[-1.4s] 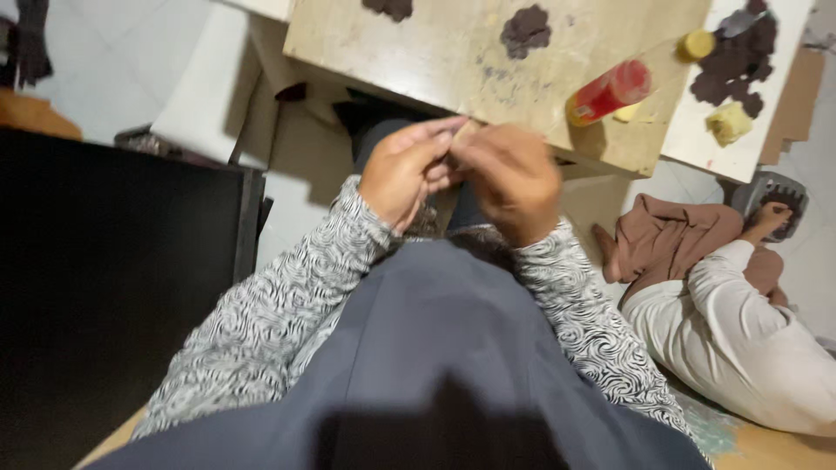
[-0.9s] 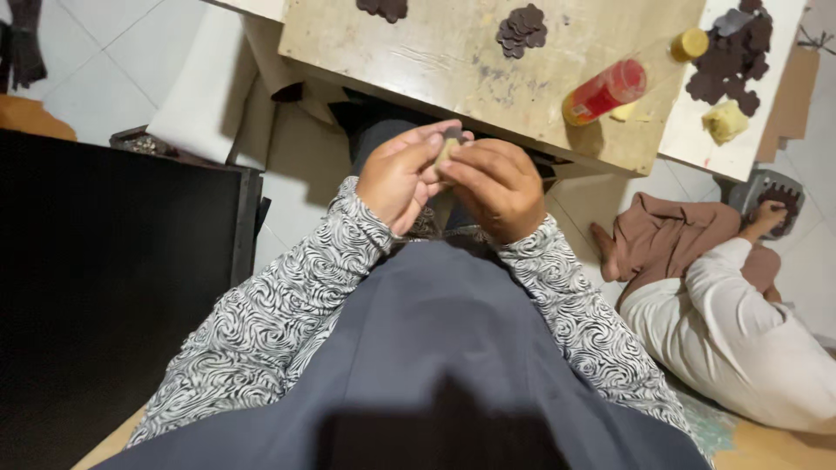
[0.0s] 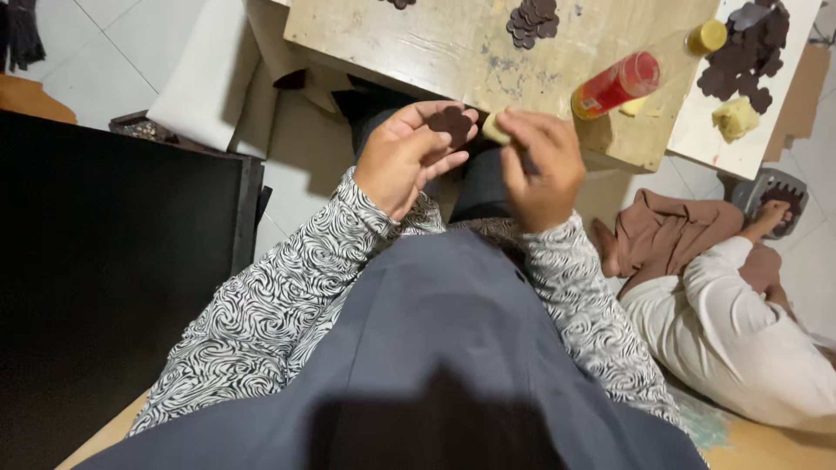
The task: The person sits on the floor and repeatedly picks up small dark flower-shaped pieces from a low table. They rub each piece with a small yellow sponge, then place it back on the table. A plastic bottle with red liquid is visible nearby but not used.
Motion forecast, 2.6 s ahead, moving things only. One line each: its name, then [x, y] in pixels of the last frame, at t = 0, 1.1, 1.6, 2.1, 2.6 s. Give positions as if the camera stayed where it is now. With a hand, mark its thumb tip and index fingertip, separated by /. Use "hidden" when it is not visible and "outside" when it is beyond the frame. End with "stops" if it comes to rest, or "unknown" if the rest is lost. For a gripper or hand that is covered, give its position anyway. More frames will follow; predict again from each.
dark flower-shaped piece: [451, 125] hidden [459, 153] [452, 150] [451, 151]
small yellow sponge: [495, 128] [436, 151] [471, 137] stops
left hand: [442, 137]/[455, 113] [415, 107]/[461, 85] [453, 145]/[475, 118] [446, 139]/[464, 130] [440, 146]/[461, 139]
right hand: [505, 145]/[502, 118] [438, 167]/[436, 144] [481, 149]/[477, 127] stops

